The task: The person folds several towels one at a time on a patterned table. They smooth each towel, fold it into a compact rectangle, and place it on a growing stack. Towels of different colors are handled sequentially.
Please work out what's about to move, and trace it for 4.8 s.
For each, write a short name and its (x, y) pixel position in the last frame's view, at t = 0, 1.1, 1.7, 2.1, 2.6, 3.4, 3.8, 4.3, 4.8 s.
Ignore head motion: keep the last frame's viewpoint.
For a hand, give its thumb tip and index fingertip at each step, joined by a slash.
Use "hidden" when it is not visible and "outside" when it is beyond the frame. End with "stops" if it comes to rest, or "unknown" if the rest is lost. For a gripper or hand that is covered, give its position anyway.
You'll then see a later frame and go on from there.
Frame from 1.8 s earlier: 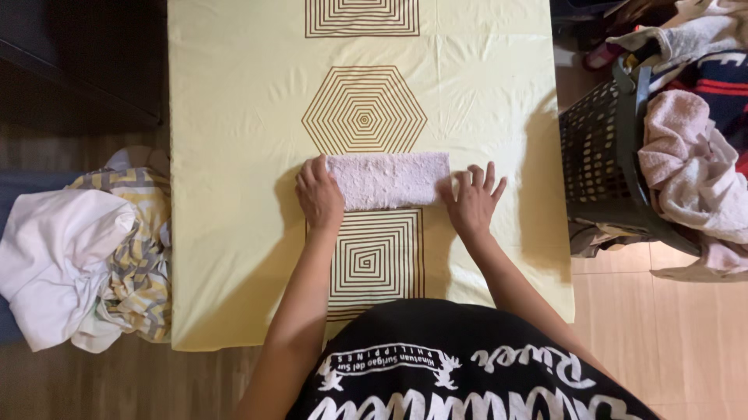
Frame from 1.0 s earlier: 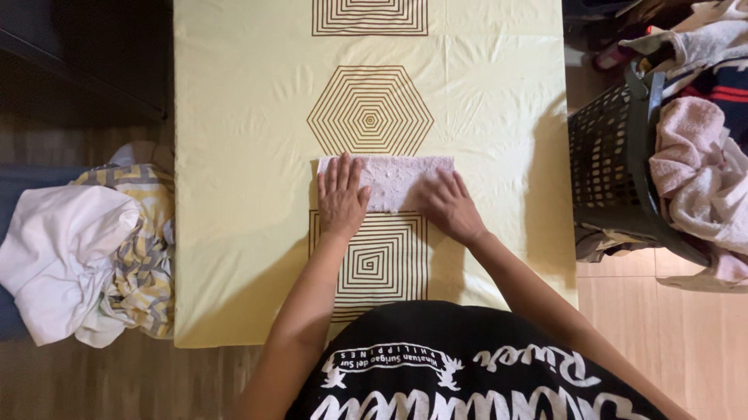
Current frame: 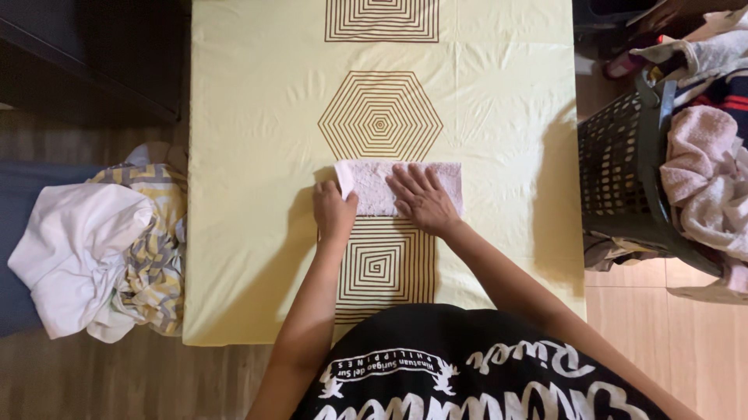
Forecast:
small pale pink towel: (395, 188) (416, 179) (427, 183) (422, 193) (422, 198) outside outside outside outside
left hand: (352, 191)/(333, 186) (446, 199)/(437, 159) (433, 185)/(434, 155) (437, 198)/(436, 166) (423, 192)/(425, 179) outside outside outside outside
right hand: (395, 201)/(388, 174) (446, 168)/(440, 185) (444, 186)/(454, 161) (436, 203)/(442, 174) (441, 200)/(462, 168) outside outside outside (450, 20)/outside

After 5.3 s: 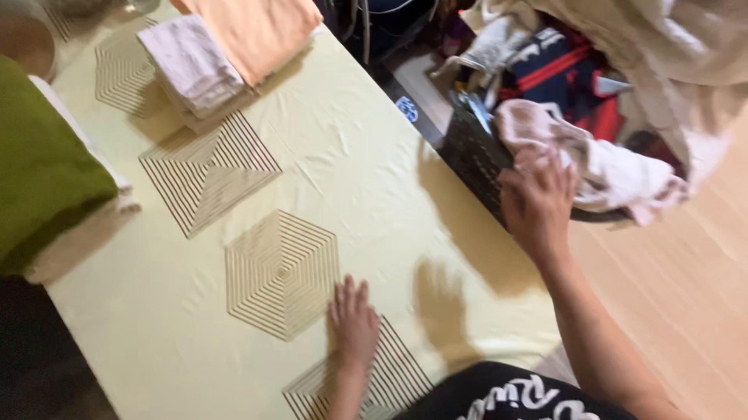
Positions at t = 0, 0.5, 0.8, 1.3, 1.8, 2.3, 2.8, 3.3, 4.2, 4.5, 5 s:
small white towel: (619, 173) (603, 160) (628, 141) (598, 199) (350, 309) (331, 335) (326, 336) (336, 345) (286, 312) (316, 307) (338, 315)
left hand: (373, 305)/(364, 280) (392, 329)/(378, 298) (394, 337)/(379, 307) (416, 316)/(376, 278) (267, 352)/(243, 357) (232, 383)/(193, 395) (303, 395)/(290, 377) outside outside outside outside
right hand: (506, 194)/(509, 180) (607, 157)/(620, 157) (670, 99)/(666, 98) (453, 227)/(445, 216) (432, 290)/(420, 257) (420, 338)/(406, 329) (421, 303)/(420, 287) (460, 257)/(451, 252) (419, 177)/(423, 174) (450, 247)/(440, 243) (460, 300)/(456, 290)

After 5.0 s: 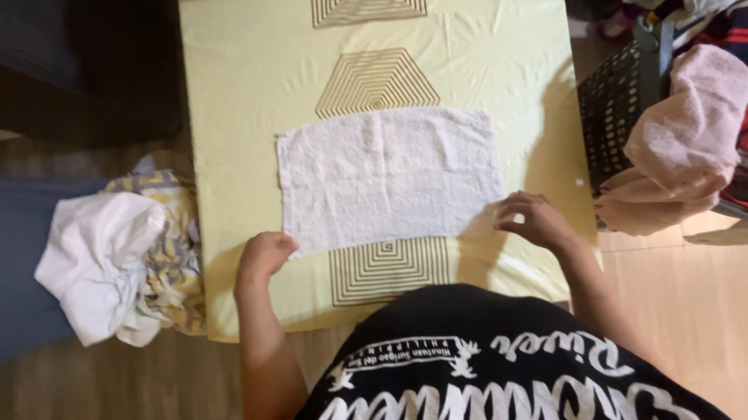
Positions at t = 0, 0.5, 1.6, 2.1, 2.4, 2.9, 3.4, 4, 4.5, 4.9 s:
small white towel: (389, 177) (410, 176) (385, 175) (413, 164) (400, 163) (413, 151) (413, 147) (412, 145) (415, 131) (408, 171)
left hand: (292, 243)/(289, 241) (409, 170)/(405, 146) (336, 177)/(312, 154) (353, 143)/(343, 114) (379, 167)/(355, 145) (390, 143)/(389, 111) (398, 150)/(391, 126) (406, 230)/(403, 200) (365, 235)/(373, 225) (360, 266)/(364, 254)
right hand: (500, 228)/(501, 220) (434, 173)/(428, 149) (456, 160)/(457, 131) (490, 205)/(494, 185) (463, 166)/(455, 143) (453, 130)/(467, 102) (448, 117)/(450, 97) (470, 220)/(448, 195) (472, 224)/(471, 215) (471, 257)/(469, 250)

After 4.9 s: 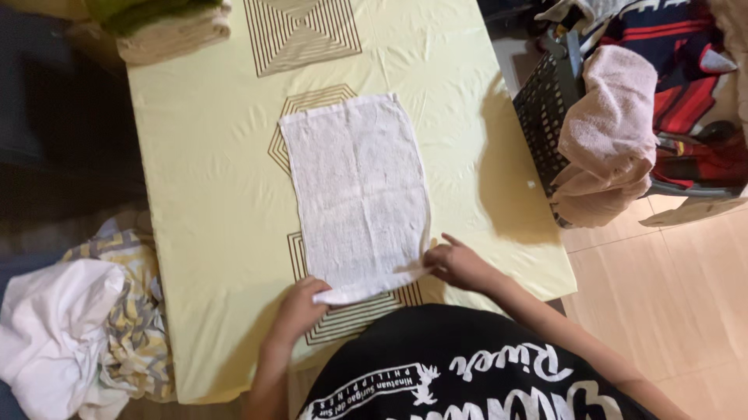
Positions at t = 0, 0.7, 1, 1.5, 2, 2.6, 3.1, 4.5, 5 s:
small white towel: (356, 198) (350, 180) (348, 180) (347, 178) (348, 178) (349, 178) (352, 182) (347, 175) (357, 181)
left hand: (323, 297)/(327, 285) (298, 223)/(293, 223) (297, 223)/(293, 222) (297, 222)/(293, 224) (297, 222)/(293, 224) (297, 223)/(293, 224) (302, 222)/(290, 217) (330, 232)/(315, 208) (293, 129)/(285, 111)
right hand: (430, 272)/(427, 265) (409, 187)/(413, 187) (408, 206)/(422, 211) (406, 204)/(412, 198) (415, 224)/(425, 222) (429, 223)/(433, 215) (413, 203)/(416, 199) (392, 227)/(390, 197) (396, 112)/(392, 95)

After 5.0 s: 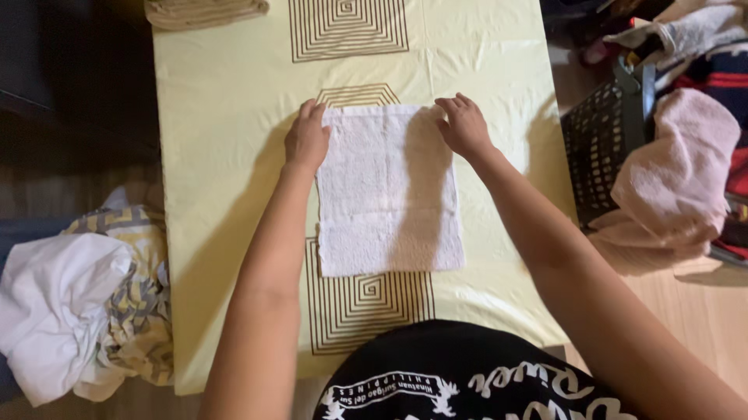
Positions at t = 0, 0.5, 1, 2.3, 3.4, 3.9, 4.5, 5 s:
small white towel: (388, 190) (387, 205) (386, 214) (387, 217) (388, 207) (390, 233) (390, 240) (389, 242)
left hand: (328, 128)/(322, 107) (314, 150)/(316, 144) (315, 209)/(325, 199) (331, 198)/(341, 184) (333, 171)/(327, 146) (319, 211)/(319, 201) (324, 265)/(329, 258) (321, 266)/(332, 255)
right hand: (439, 122)/(438, 103) (448, 126)/(449, 123) (450, 193)/(448, 191) (449, 184)/(438, 175) (445, 165)/(442, 145) (464, 193)/(467, 182) (466, 256)/(464, 250) (452, 263)/(450, 251)

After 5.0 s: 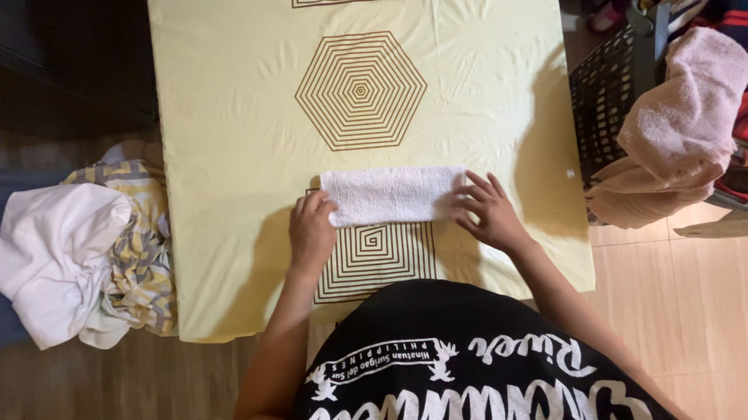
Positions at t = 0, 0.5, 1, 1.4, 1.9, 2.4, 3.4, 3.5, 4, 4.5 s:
small white towel: (393, 195) (391, 193) (389, 196) (392, 195) (390, 193) (406, 188) (413, 192) stops
left hand: (324, 217)/(336, 207) (374, 202)/(361, 174) (339, 205)/(305, 195) (350, 200)/(330, 192) (357, 192)/(338, 174) (429, 204)/(424, 180) (426, 197)/(423, 164) stops
right hand: (455, 217)/(454, 205) (409, 211)/(406, 179) (404, 212)/(402, 180) (393, 220)/(387, 190) (387, 211)/(384, 178) (445, 173)/(437, 186) (461, 180)/(468, 179) (469, 177)/(475, 170) (483, 165)/(484, 169) (483, 166)/(483, 155)

